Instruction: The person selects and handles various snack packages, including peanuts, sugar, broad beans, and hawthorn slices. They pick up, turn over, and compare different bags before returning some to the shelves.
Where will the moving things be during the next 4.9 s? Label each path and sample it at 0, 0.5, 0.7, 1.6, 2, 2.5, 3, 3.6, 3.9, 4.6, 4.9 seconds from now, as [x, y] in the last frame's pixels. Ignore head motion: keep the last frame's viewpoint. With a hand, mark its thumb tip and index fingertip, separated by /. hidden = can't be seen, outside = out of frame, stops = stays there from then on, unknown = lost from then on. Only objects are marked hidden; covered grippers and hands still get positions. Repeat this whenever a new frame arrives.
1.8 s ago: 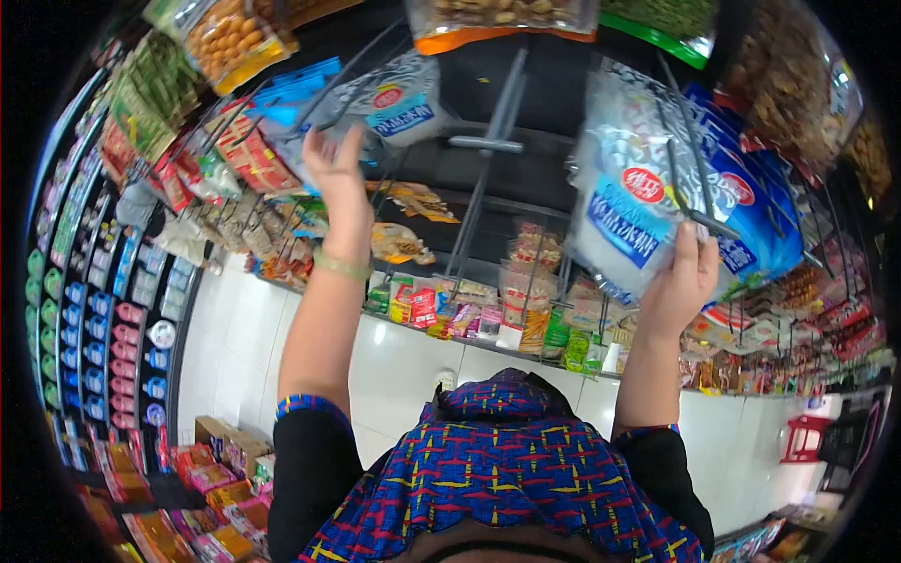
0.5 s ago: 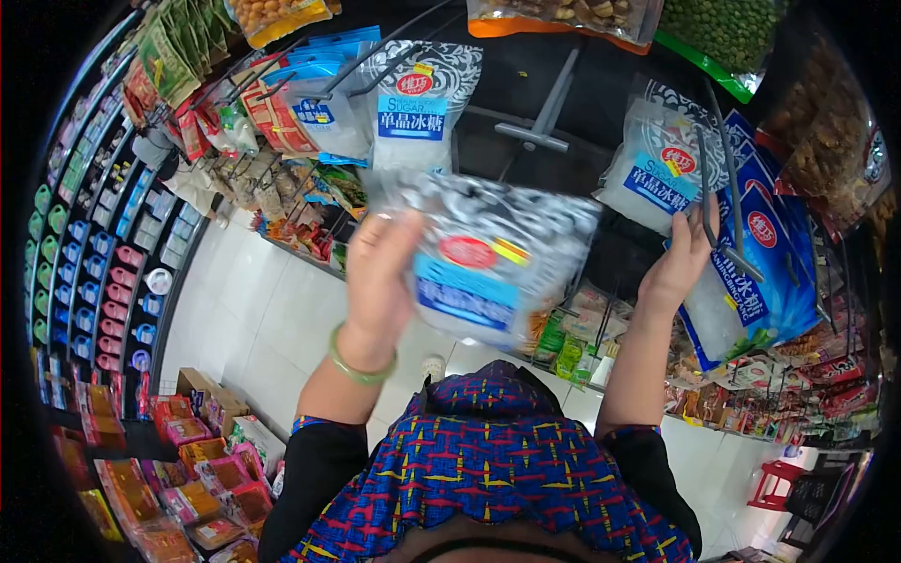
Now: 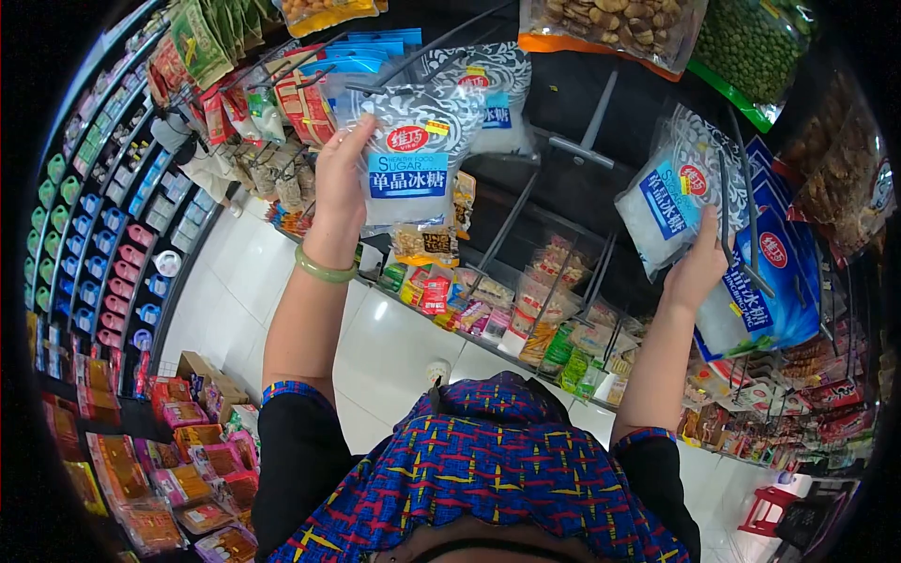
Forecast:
silver patterned rock sugar bag: [405, 155] [456, 115] [475, 110] hidden hidden hidden hidden hidden hidden hidden hidden
silver patterned rock sugar bag: [679, 194] [681, 285] [668, 336] [424, 158] [414, 161] [421, 150] [442, 144] hidden hidden hidden hidden
silver patterned rock sugar bag: hidden [689, 167] [689, 167] [684, 173] [683, 182] [661, 249] [580, 323] [423, 152] [423, 167] [478, 125] [467, 117]
blue rock sugar bag: [753, 281] [753, 281] [753, 281] [753, 281] [753, 281] [753, 281] [753, 281] [753, 281] [753, 281] [756, 298] [759, 309]
left hand: [368, 119]/[380, 120] [413, 101]/[404, 93] [505, 232]/[493, 184] [386, 115]/[391, 114] [366, 108]/[376, 108] [387, 96]/[393, 95] [535, 290]/[533, 242] [384, 105]/[384, 105] [385, 112]/[384, 111] [442, 74]/[446, 77] [432, 146]/[395, 122]
right hand: [711, 209]/[719, 196] [743, 297]/[746, 273] [713, 344]/[724, 312] [706, 189]/[717, 180] [719, 196]/[716, 182] [720, 288]/[712, 264] [624, 359]/[623, 322] [622, 341]/[616, 320] [633, 346]/[625, 329] [775, 338]/[793, 324] [772, 348]/[781, 333]

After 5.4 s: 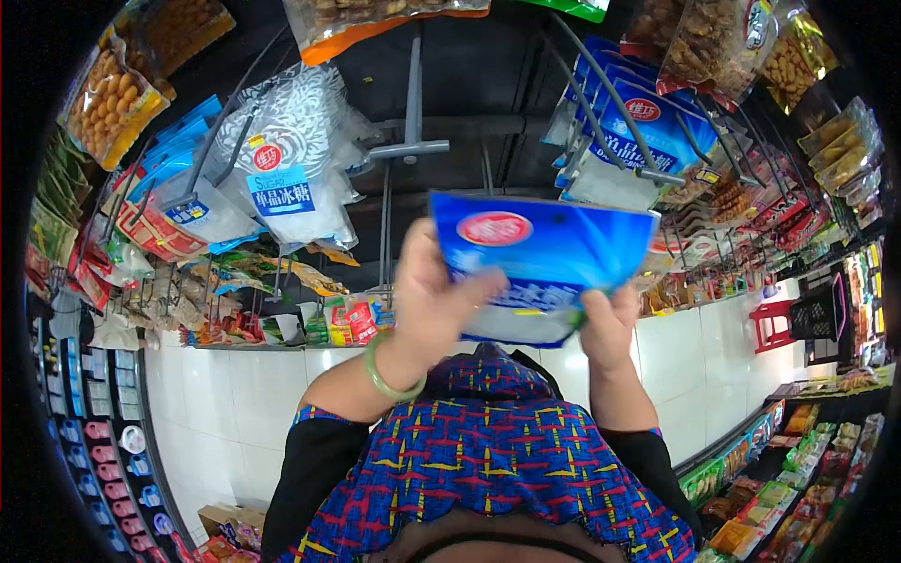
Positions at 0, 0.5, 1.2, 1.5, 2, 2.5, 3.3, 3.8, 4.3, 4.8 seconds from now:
blue rock sugar bag: [535, 267] [396, 212] [465, 240] [478, 213] [500, 220] [501, 224] [480, 107] [542, 112] stops
blue rock sugar bag: [633, 144] [633, 144] [633, 144] [635, 152] [664, 159] [668, 170] [686, 264] [510, 233] [447, 203] [465, 156]
blue rock sugar bag: hidden hidden hidden hidden hidden hidden [633, 134] [633, 134] [628, 138] [666, 208]
left hand: [499, 276]/[473, 221] [369, 161]/[359, 151] [386, 212]/[359, 188] [387, 164]/[370, 150] [417, 168]/[385, 160] [412, 171]/[381, 163] [438, 123]/[381, 108] [478, 207]/[443, 177] [402, 146]/[382, 134] [434, 185]/[339, 187]
right hand: [583, 294]/[590, 254] [676, 233]/[684, 211] [676, 175]/[686, 159] [684, 182]/[688, 164] [698, 187]/[688, 180] [710, 187]/[697, 184] [748, 242]/[739, 240] [680, 213]/[695, 187] [676, 165]/[681, 148] [724, 220]/[720, 196]

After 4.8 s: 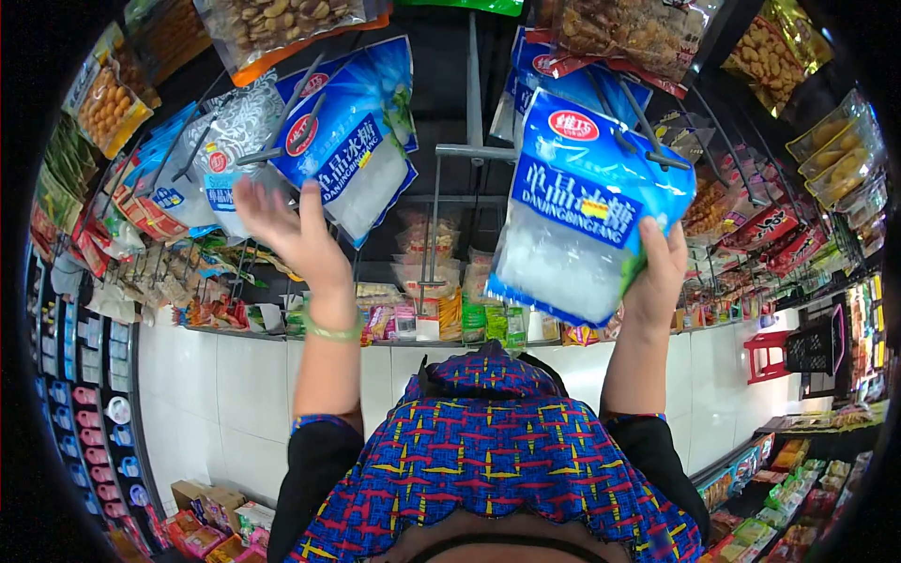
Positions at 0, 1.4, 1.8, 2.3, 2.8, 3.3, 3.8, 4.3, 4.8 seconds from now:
blue rock sugar bag: [584, 208] [337, 165] [334, 146] [334, 146] [334, 146] [334, 146] hidden hidden hidden
blue rock sugar bag: [570, 77] [530, 127] [559, 192] [414, 242] [313, 202] [314, 192] [334, 162] [331, 155] [331, 155]
blue rock sugar bag: hidden hidden [514, 78] [514, 78] [542, 93] [540, 96] [541, 115] [568, 195] [467, 281]
left hand: [311, 184]/[241, 186] [294, 126]/[297, 125] [319, 211]/[257, 198] [384, 221]/[380, 210] [251, 168]/[247, 160] [257, 159]/[258, 151] [287, 117]/[280, 116] [437, 245]/[413, 184] [435, 285]/[428, 234]
right hand: [647, 219]/[648, 191] [586, 120]/[593, 112] [640, 193]/[644, 172] [575, 216]/[577, 177] [583, 76]/[599, 69] [591, 78]/[594, 68] [600, 115]/[607, 107] [657, 218]/[659, 190] [549, 281]/[544, 257]

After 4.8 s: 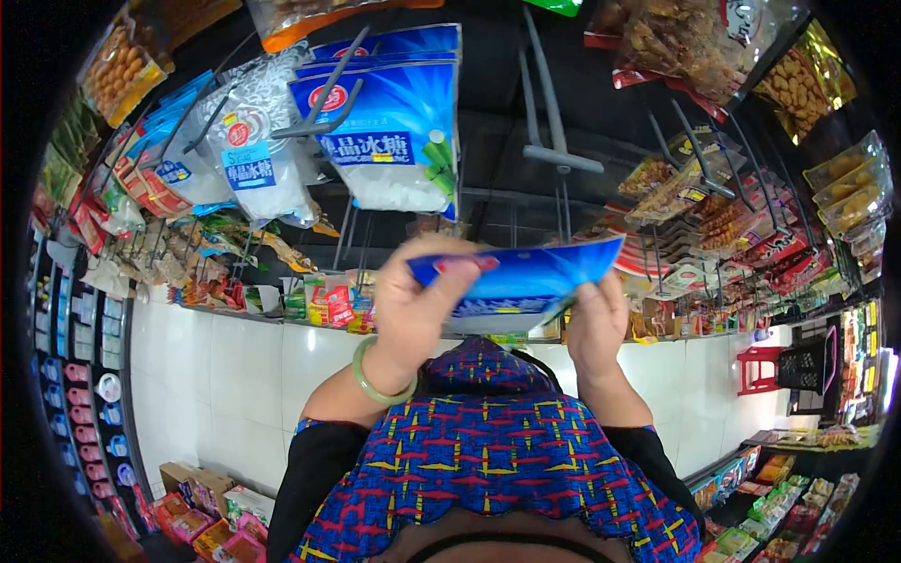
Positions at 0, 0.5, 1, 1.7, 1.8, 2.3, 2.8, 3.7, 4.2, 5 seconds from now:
blue rock sugar bag: [514, 284] [360, 182] [376, 134] [374, 173] stops
clear snack bag with red stripe: hidden hidden hidden [624, 286] [625, 289] [639, 312] [571, 343] [382, 295] [371, 269] [398, 247]
clear snack bag with red stripe: hidden hidden hidden hidden hidden hidden [632, 287] [622, 270] [616, 274] [504, 327]
left hand: [489, 288]/[483, 234] [286, 145]/[277, 132] [340, 84]/[324, 86] [417, 333]/[388, 303] [411, 351]/[387, 324] [497, 357]/[491, 336] [552, 343]/[550, 332] [337, 275]/[336, 279] [337, 250]/[335, 256] [484, 334]/[483, 322]
right hand: [589, 288]/[587, 264] [546, 291]/[534, 279] [567, 303]/[556, 295] [650, 296]/[664, 288] [650, 289]/[662, 282] [660, 324]/[659, 317] [628, 329]/[622, 317] [649, 299]/[651, 304] [641, 297]/[637, 293] [527, 330]/[520, 325]

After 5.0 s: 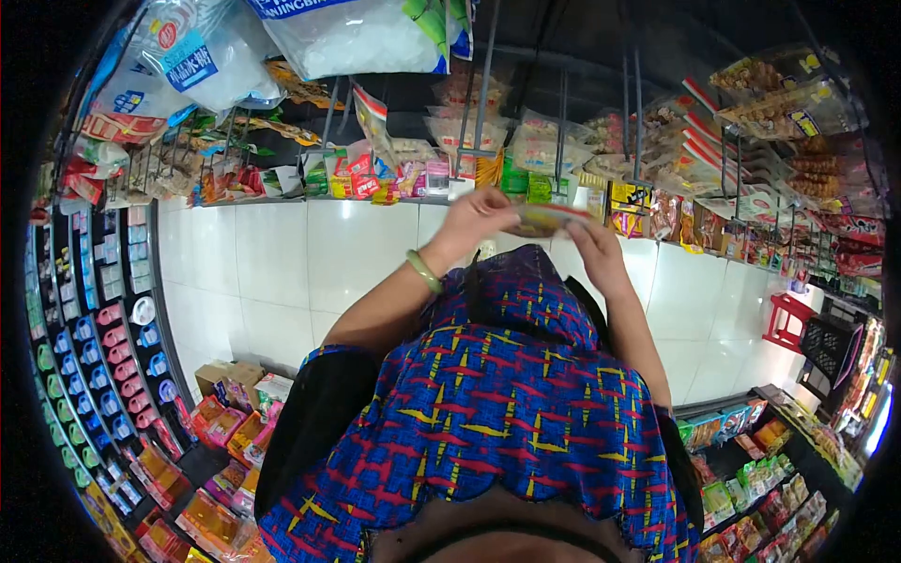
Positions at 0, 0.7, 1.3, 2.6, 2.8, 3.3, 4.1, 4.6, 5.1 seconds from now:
clear snack bag with red stripe: [542, 220] [364, 168] [369, 172] [417, 106] [417, 106] [417, 106] hidden hidden hidden
clear snack bag with red stripe: [697, 166] [697, 166] [697, 166] [715, 206] [724, 263] [631, 269] [360, 165] [371, 132] [371, 132]
clear snack bag with red stripe: hidden hidden hidden hidden hidden hidden [586, 257] [543, 262] [419, 201]
left hand: [515, 226]/[515, 209] [336, 151]/[335, 152] [346, 141]/[340, 146] [436, 277]/[424, 270] [524, 257]/[514, 237] [588, 255]/[587, 249] [320, 161]/[323, 155] [329, 137]/[321, 134] [387, 201]/[384, 186]
right hand: [571, 229]/[563, 220] [619, 241]/[611, 237] [618, 257]/[611, 251] [724, 220]/[726, 209] [745, 266]/[746, 253] [672, 261]/[659, 250] [625, 277]/[615, 265] [577, 283]/[564, 270] [503, 259]/[491, 234]

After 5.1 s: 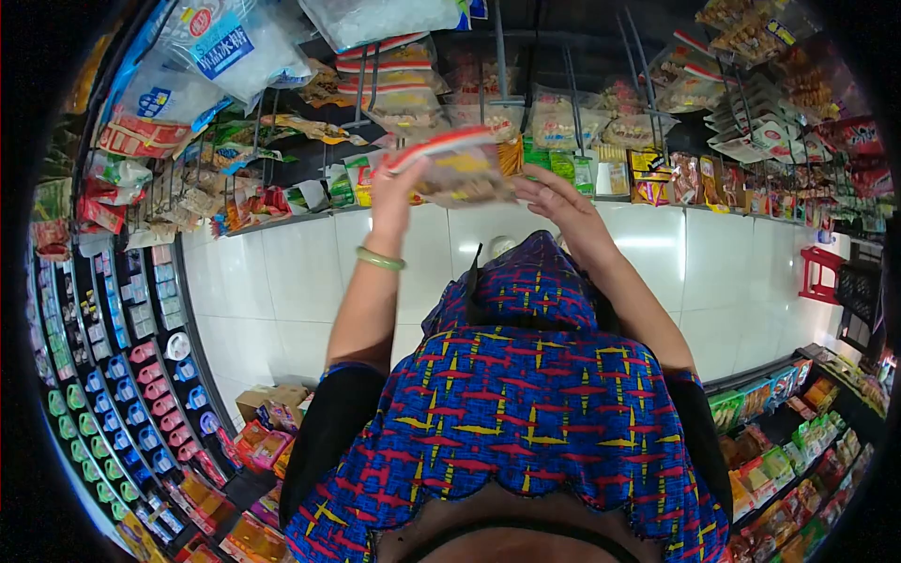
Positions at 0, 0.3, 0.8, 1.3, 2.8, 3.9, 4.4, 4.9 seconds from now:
clear snack bag with red stripe: [453, 169] [385, 127] [393, 129] [398, 86] [394, 79] [394, 79] hidden hidden
clear snack bag with red stripe: [690, 87] [690, 87] [690, 87] [690, 87] [727, 136] [403, 146] [393, 119] [389, 99]
clear snack bag with red stripe: hidden hidden hidden hidden hidden [615, 185] [593, 201] [517, 197]
left hand: [426, 160]/[420, 149] [363, 127]/[362, 121] [368, 116]/[368, 116] [371, 63]/[354, 66] [516, 260]/[507, 254] [369, 144]/[370, 146] [365, 114]/[366, 117] [486, 184]/[487, 168]
right hand: [549, 191]/[532, 173] [584, 217]/[566, 207] [595, 222]/[578, 215] [625, 223]/[611, 216] [763, 142]/[762, 143] [650, 179]/[642, 177] [630, 199]/[622, 196] [550, 186]/[537, 179]

